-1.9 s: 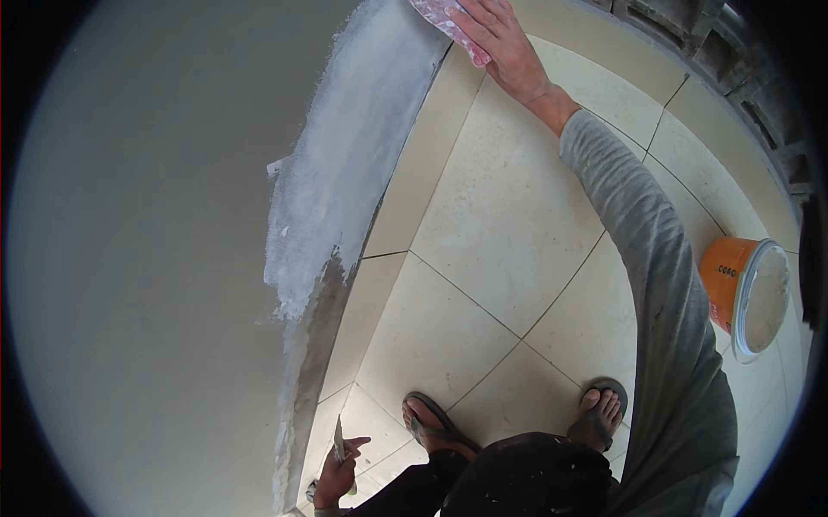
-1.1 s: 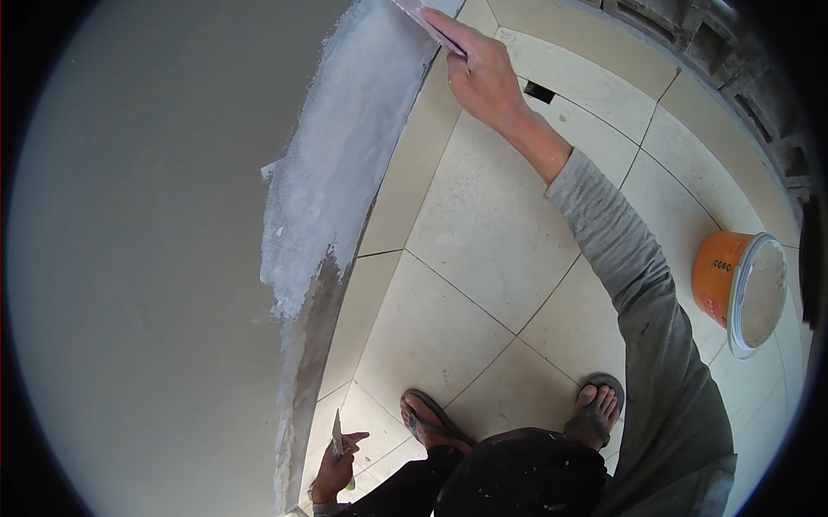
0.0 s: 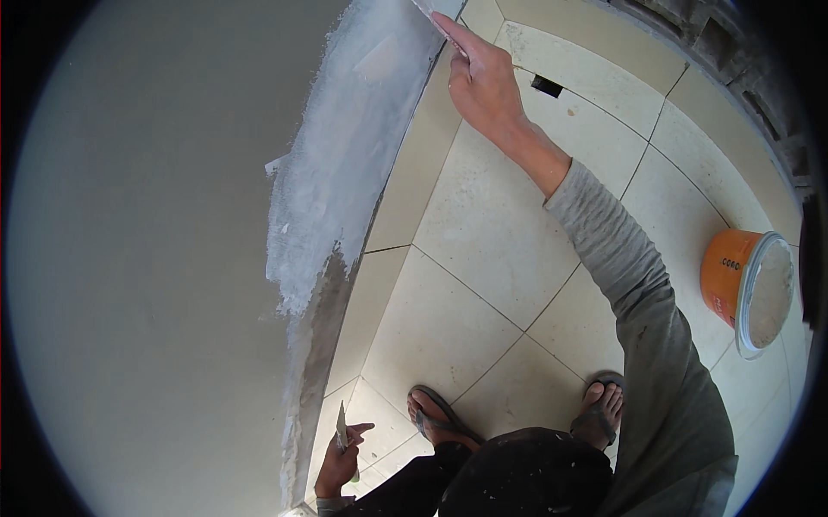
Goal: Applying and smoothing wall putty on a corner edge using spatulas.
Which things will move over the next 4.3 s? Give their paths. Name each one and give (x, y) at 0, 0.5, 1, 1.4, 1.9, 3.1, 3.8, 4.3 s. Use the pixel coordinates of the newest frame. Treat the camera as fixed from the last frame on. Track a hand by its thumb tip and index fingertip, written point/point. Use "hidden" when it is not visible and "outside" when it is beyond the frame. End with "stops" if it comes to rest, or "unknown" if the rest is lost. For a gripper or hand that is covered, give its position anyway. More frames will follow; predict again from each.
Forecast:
wide red plastic scraper: (437, 23) (406, 204) (420, 106) (420, 55) (387, 261) (369, 181) (464, 211) (434, 182)
small metal putty knife with green handle: (342, 432) (343, 428) (343, 431) (342, 432) (343, 429) (342, 437) (346, 447) (349, 459)
left hand: (355, 449)/(359, 439) (356, 443)/(361, 435) (356, 448)/(361, 439) (356, 450)/(361, 441) (356, 445)/(361, 437) (356, 456)/(359, 446) (360, 464)/(363, 454) (366, 475)/(367, 466)
right hand: (466, 60)/(441, 16) (445, 227)/(407, 210) (441, 136)/(403, 132) (457, 103)/(428, 57) (419, 280)/(379, 266) (406, 215)/(376, 180) (487, 213)/(479, 195) (471, 202)/(440, 179)

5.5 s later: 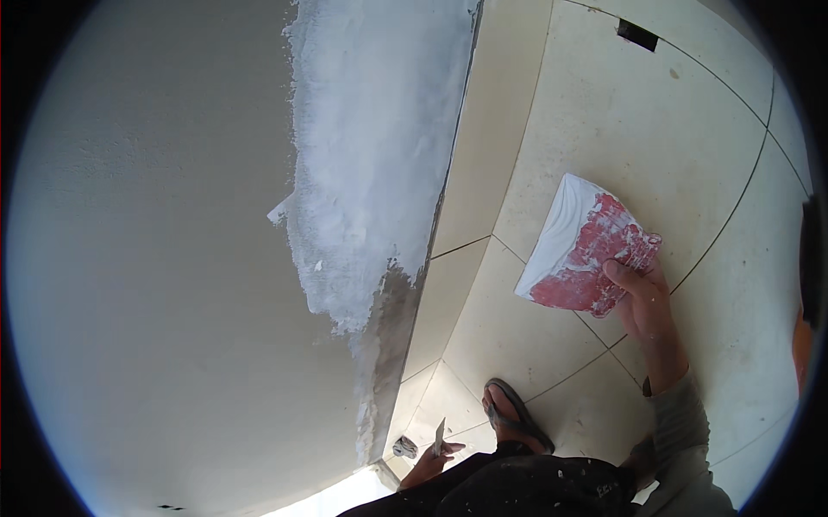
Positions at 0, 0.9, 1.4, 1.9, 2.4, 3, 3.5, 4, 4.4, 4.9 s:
wide red plastic scraper: (585, 249) (599, 238) (493, 87) (472, 82) (409, 124) (462, 12) outside (438, 67) outside outside
small metal putty knife with green handle: (439, 441) (439, 435) (439, 431) (437, 431) (437, 423) (435, 421) (437, 420) (437, 404) (436, 417) (436, 413)
right hand: (602, 262)/(596, 227) (627, 256)/(618, 218) (526, 163)/(495, 135) (501, 123)/(452, 100) (462, 152)/(411, 116) (497, 51)/(442, 33) (470, 4)/outside (512, 124)/(458, 62) outside outside

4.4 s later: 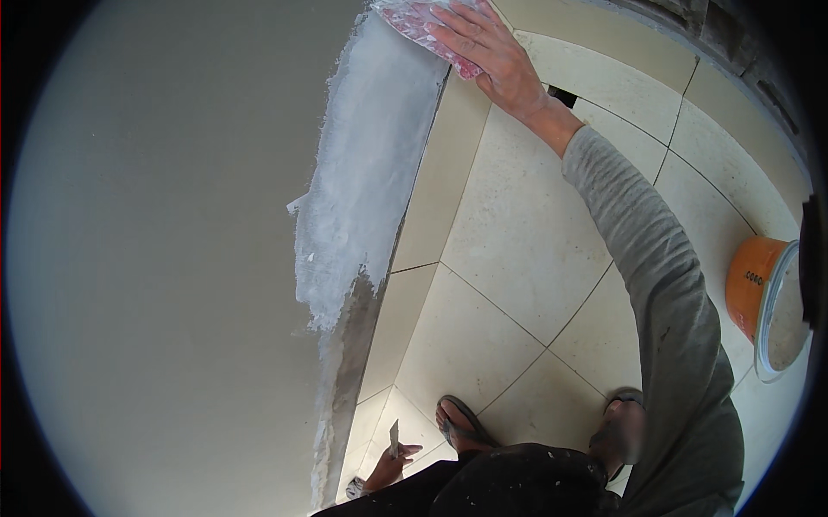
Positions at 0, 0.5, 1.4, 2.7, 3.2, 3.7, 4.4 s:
wide red plastic scraper: (433, 28) (480, 17) (441, 7) outside outside outside outside
left hand: (409, 458)/(409, 452) (405, 457)/(407, 450) (404, 456)/(406, 449) (402, 449)/(404, 446) (401, 447)/(408, 445) (400, 438)/(410, 435) (405, 449)/(410, 442)
right hand: (473, 42)/(441, 15) (481, 28)/outside (466, 45)/(447, 5) (475, 18)/outside (453, 2)/outside outside outside

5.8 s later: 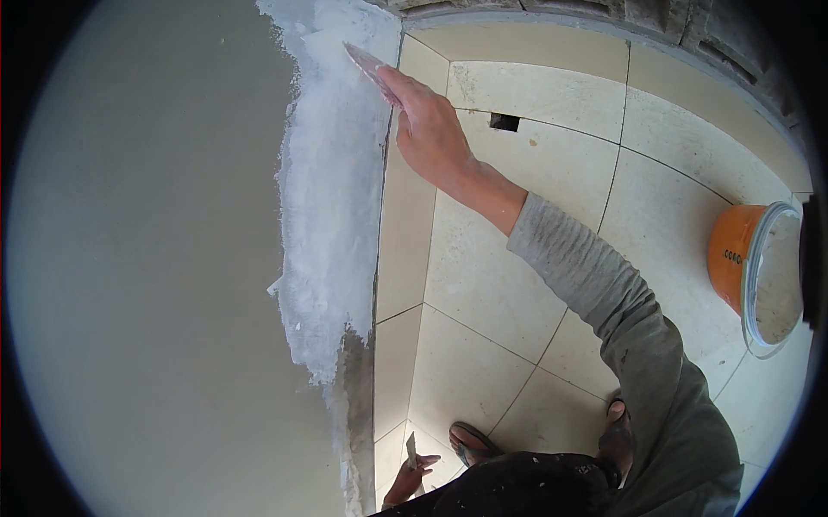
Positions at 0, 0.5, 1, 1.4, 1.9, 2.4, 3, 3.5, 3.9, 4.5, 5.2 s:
wide red plastic scraper: (371, 71) (355, 72) (359, 138) (372, 188) (388, 249) (450, 316) (389, 355) (347, 382) (402, 369) (317, 426) (413, 397)
small metal putty knife with green handle: (411, 454) (410, 458) (412, 461) (414, 470) (414, 473) (435, 502) (452, 511) (450, 506) (450, 501) (442, 496) (441, 498)
left hand: (427, 468)/(430, 461) (423, 474)/(425, 466) (425, 478)/(428, 470) (426, 485)/(428, 476) (430, 486)/(430, 479) (449, 506)/(448, 502) (469, 515)/(464, 509) (467, 508)/(463, 506) (469, 504)/(465, 501) (462, 500)/(457, 495) (452, 499)/(454, 483)
right hand: (401, 111)/(381, 78) (389, 102)/(368, 78) (407, 150)/(367, 122) (386, 27)/(364, 2) (421, 278)/(395, 252) (462, 330)/(454, 316) (387, 347)/(383, 333) (343, 377)/(343, 378) (405, 363)/(397, 349) (339, 455)/(317, 415) (428, 401)/(417, 380)

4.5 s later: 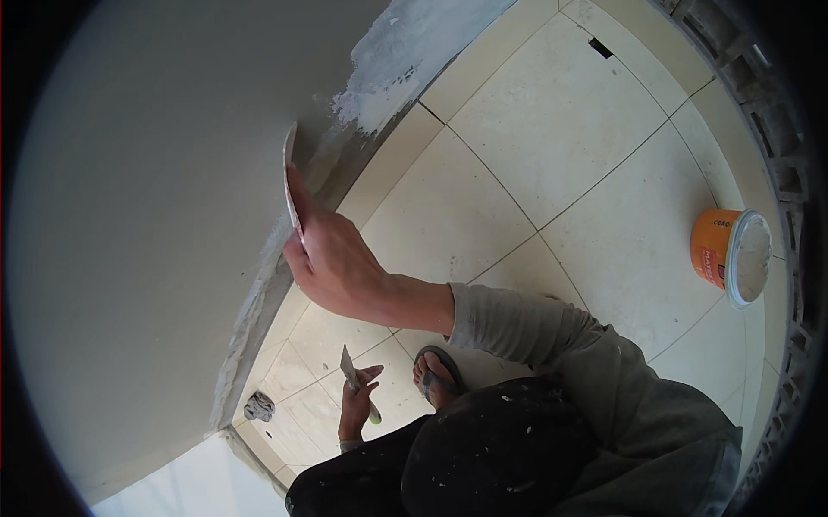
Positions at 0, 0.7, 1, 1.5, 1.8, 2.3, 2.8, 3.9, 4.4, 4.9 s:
wide red plastic scraper: (291, 178) (431, 193) (438, 196) (448, 207) (440, 217) (425, 221) (446, 281) (516, 260) (530, 239) (542, 220)
small metal putty knife with green handle: (351, 374) (357, 372) (386, 317) (386, 310) (393, 306) (396, 305) (378, 297) (405, 291) (399, 203) (396, 207)
left hand: (372, 386)/(370, 377) (372, 377)/(378, 356) (390, 325)/(419, 315) (389, 313)/(423, 314) (396, 310)/(431, 313) (397, 306)/(432, 306) (379, 300)/(416, 298) (388, 295)/(397, 261) (383, 187)/(381, 191) (376, 193)/(372, 193)
right hand: (295, 239)/(301, 162) (456, 201)/(448, 173) (468, 205)/(457, 162) (472, 223)/(461, 169) (455, 239)/(442, 193) (440, 239)/(424, 219) (442, 290)/(431, 283) (539, 243)/(507, 220) unknown

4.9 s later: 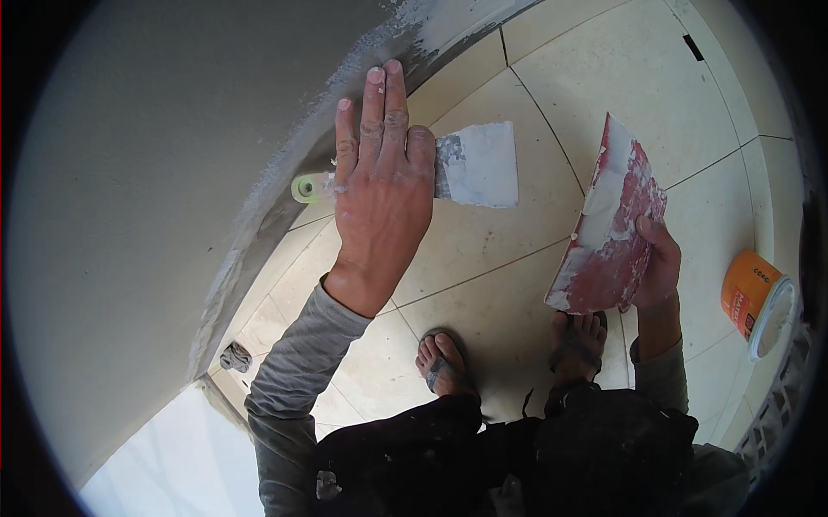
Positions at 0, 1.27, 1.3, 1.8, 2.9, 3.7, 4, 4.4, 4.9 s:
wide red plastic scraper: (611, 220) (625, 217) (626, 215) (625, 215) (625, 213) (608, 207) (549, 211) (504, 210) (555, 227)
small metal putty knife with green handle: (440, 168) (344, 139) (340, 134) (343, 137) (359, 123) (386, 221) (432, 227) (415, 236) (372, 249)
left hand: (414, 143)/(407, 142) (332, 152)/(319, 154) (328, 156)/(314, 158) (334, 151)/(320, 151) (352, 137)/(326, 137) (384, 222)/(384, 231) (437, 248)/(426, 229) (420, 276)/(415, 261) (384, 260)/(373, 254)
right hand: (645, 220)/(613, 189) (664, 216)/(636, 189) (664, 216)/(636, 189) (663, 215)/(636, 188) (660, 212)/(632, 185) (646, 204)/(619, 176) (591, 207)/(567, 174) (547, 212)/(534, 176) (589, 228)/(585, 180)

